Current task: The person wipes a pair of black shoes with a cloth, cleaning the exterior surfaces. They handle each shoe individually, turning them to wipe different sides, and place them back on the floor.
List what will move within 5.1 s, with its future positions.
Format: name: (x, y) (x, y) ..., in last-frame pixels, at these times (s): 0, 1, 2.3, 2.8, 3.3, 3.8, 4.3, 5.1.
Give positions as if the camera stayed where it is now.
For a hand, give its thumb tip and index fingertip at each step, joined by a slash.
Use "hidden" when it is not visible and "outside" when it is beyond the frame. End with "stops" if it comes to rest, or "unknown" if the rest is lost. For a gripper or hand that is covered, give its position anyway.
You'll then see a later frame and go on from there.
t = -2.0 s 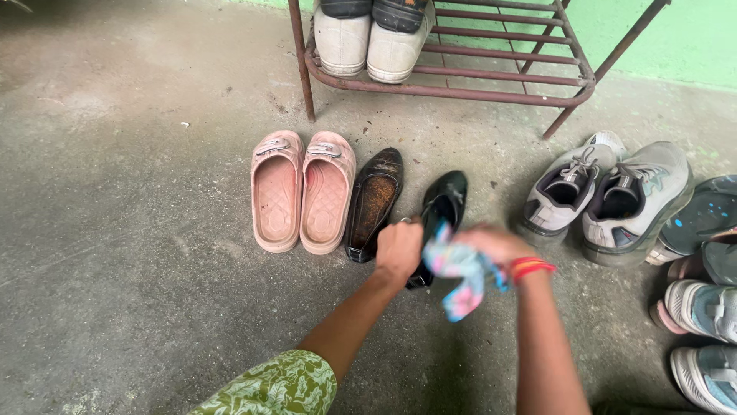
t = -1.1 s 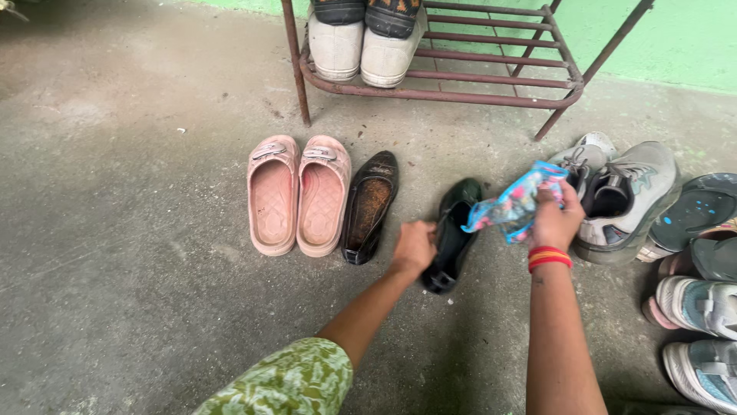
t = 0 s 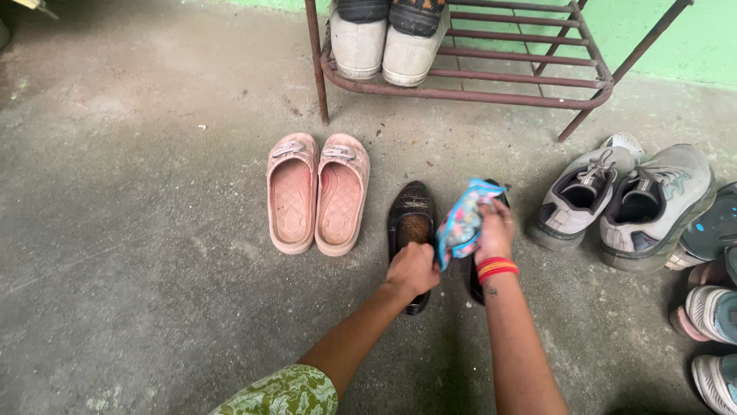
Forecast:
blue floral cloth: (464, 220) (408, 211) (398, 204) (414, 211) (409, 203) (418, 223) (417, 223) (410, 199)
black flat shoe with brown insole: (411, 240) (406, 255) stops
left hand: (435, 270)/(426, 263) (388, 238)/(377, 214) (375, 230)/(362, 196) (376, 220)/(375, 202) (399, 231)/(394, 202) (390, 232)/(388, 206) (390, 235)/(377, 199) (387, 235)/(383, 205)
right hand: (483, 202)/(487, 198) (415, 224)/(400, 209) (408, 226)/(390, 213) (408, 230)/(393, 209) (411, 234)/(391, 195) (406, 239)/(407, 213) (397, 243)/(395, 212) (396, 214)/(399, 186)

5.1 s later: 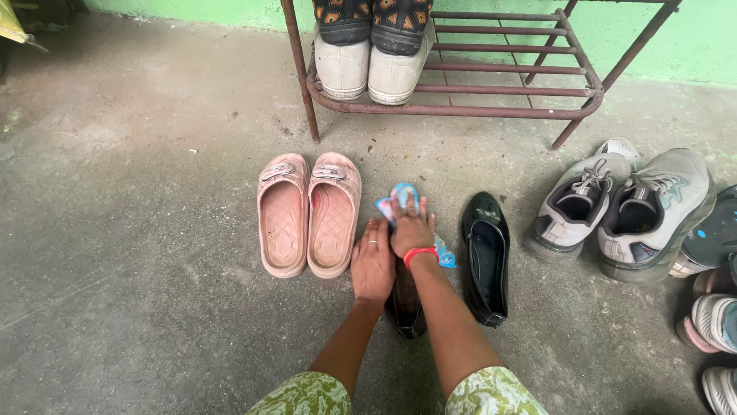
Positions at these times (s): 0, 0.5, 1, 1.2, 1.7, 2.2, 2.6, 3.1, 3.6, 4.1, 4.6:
blue floral cloth: (408, 210) (431, 245) (429, 287) (438, 244) (440, 270) (468, 241) (429, 204) (423, 207) (412, 236) (432, 202) (483, 191)
black flat shoe with brown insole: (405, 272) (405, 272) (405, 272) (405, 272) (406, 270) (411, 239) (420, 261) (400, 258) (404, 249) (419, 238) (460, 231)
left hand: (385, 248)/(380, 218) (386, 248)/(386, 227) (382, 243)/(382, 227) (373, 232)/(380, 222) (393, 244)/(394, 245) (417, 240)/(417, 232) (409, 221)/(423, 239) (395, 224)/(391, 239) (397, 224)/(395, 230) (415, 181)/(421, 203) (465, 197)/(472, 200)
right hand: (395, 226)/(397, 197) (411, 249)/(418, 227) (420, 265)/(426, 262) (441, 234)/(429, 213) (455, 257)/(444, 257) (499, 226)/(488, 215) (441, 204)/(441, 188) (416, 218)/(419, 198) (416, 244)/(418, 226) (443, 202)/(441, 191) (496, 174)/(486, 175)

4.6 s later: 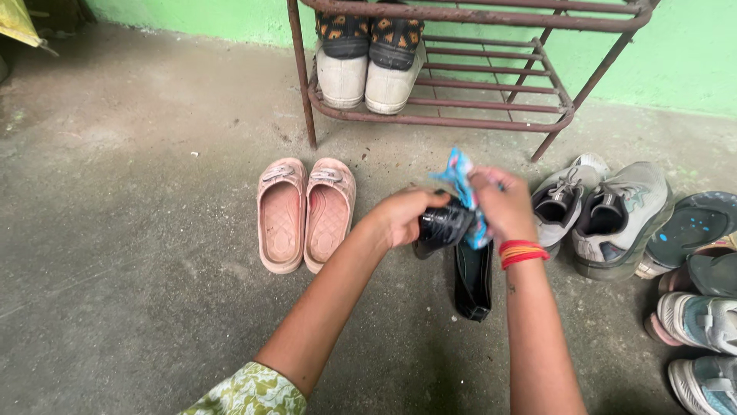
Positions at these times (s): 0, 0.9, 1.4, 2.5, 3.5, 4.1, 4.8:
blue floral cloth: (464, 191) (436, 182) (444, 223) (454, 204) (425, 257) (409, 242) (422, 236)
black flat shoe with brown insole: (442, 224) (415, 240) (419, 214) (402, 238) (390, 254) (396, 227) (419, 205)
left hand: (448, 197)/(455, 200) (427, 166)/(436, 170) (414, 164)/(415, 177) (362, 267)/(385, 254) (372, 246)/(371, 225) (373, 222)/(369, 213) (385, 209)/(385, 203)
right hand: (475, 175)/(467, 176) (427, 201)/(430, 186) (432, 232)/(452, 220) (459, 203)/(469, 196) (422, 252)/(430, 250) (410, 237)/(423, 235) (421, 230)/(435, 217)

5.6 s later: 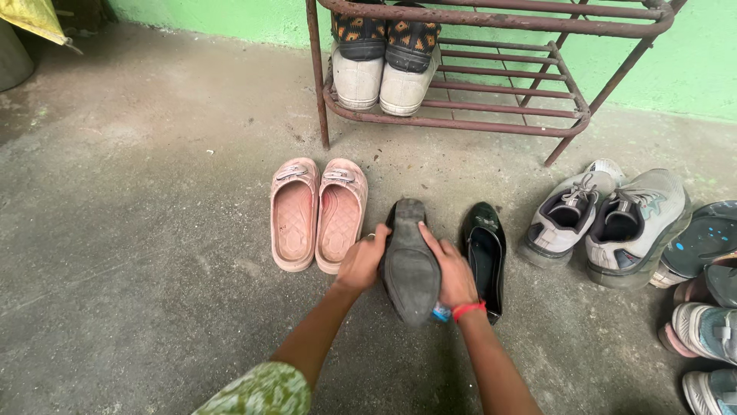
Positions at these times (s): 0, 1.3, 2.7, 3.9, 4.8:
blue floral cloth: (441, 311) (458, 235) (420, 266) (419, 268) (417, 262)
left hand: (373, 254)/(384, 232) (389, 251)/(377, 228) (387, 242)/(386, 241) (385, 240)/(383, 244) (380, 239)/(375, 238)
right hand: (430, 273)/(425, 219) (476, 222)/(462, 221) (389, 275)/(399, 243) (388, 268)/(402, 243) (380, 262)/(400, 241)

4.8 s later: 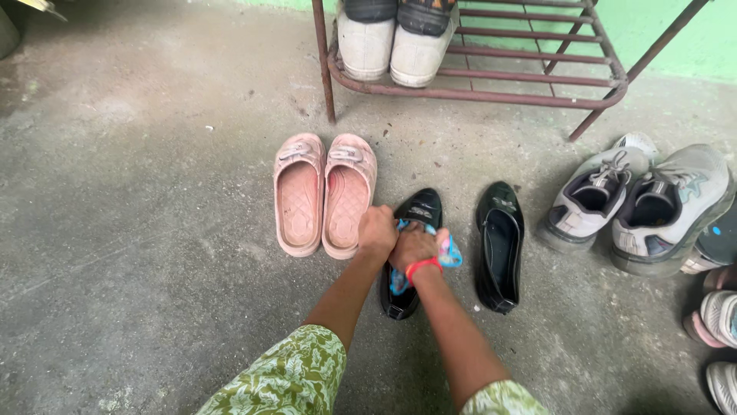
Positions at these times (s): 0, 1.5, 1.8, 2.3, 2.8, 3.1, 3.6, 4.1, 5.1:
blue floral cloth: (433, 247) (420, 268) (445, 257) (453, 248) (443, 251) (436, 255) (444, 264) (439, 258) (426, 270)
left hand: (394, 222)/(388, 221) (397, 238)/(396, 212) (399, 230)/(396, 228) (398, 226)/(400, 220) (394, 230)/(396, 210) (395, 228)/(396, 212) (395, 229)/(398, 210) (391, 234)/(396, 207) (392, 217)/(397, 207)
right hand: (394, 246)/(415, 224) (414, 250)/(426, 252) (399, 258)/(404, 237) (412, 243)/(406, 226) (402, 236)/(409, 220) (405, 236)/(406, 229) (405, 236)/(409, 225) (405, 250)/(404, 226) (431, 255)/(420, 254)

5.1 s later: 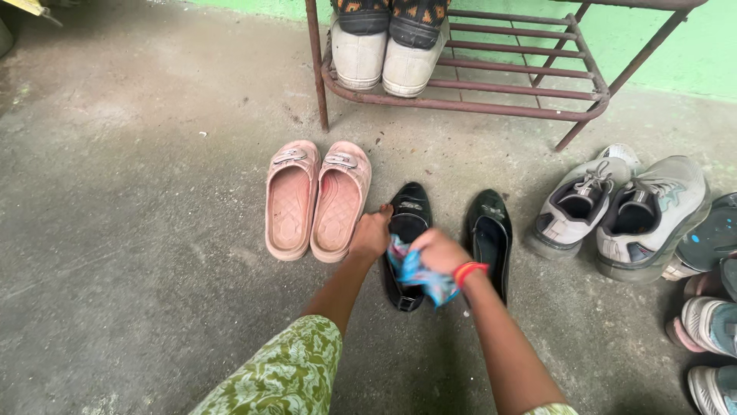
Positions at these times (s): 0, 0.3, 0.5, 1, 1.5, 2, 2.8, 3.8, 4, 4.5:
blue floral cloth: (419, 272) (462, 268) (420, 247) (445, 250) (435, 249) (421, 281) (448, 250) (412, 260) (425, 272) (441, 264)
left hand: (386, 220)/(392, 210) (393, 224)/(389, 208) (395, 227)/(385, 211) (390, 236)/(392, 210) (390, 241)/(391, 211) (387, 236)/(391, 213) (388, 235)/(388, 212) (385, 233)/(386, 220) (396, 231)/(392, 219) (437, 226)/(441, 223)
right hand: (424, 258)/(413, 257) (465, 219)/(465, 216) (422, 225)/(433, 202) (406, 230)/(409, 219) (399, 244)/(401, 216) (414, 272)/(404, 265) (397, 237)/(400, 225) (416, 260)/(395, 243) (426, 251)/(410, 245) (463, 222)/(451, 212)

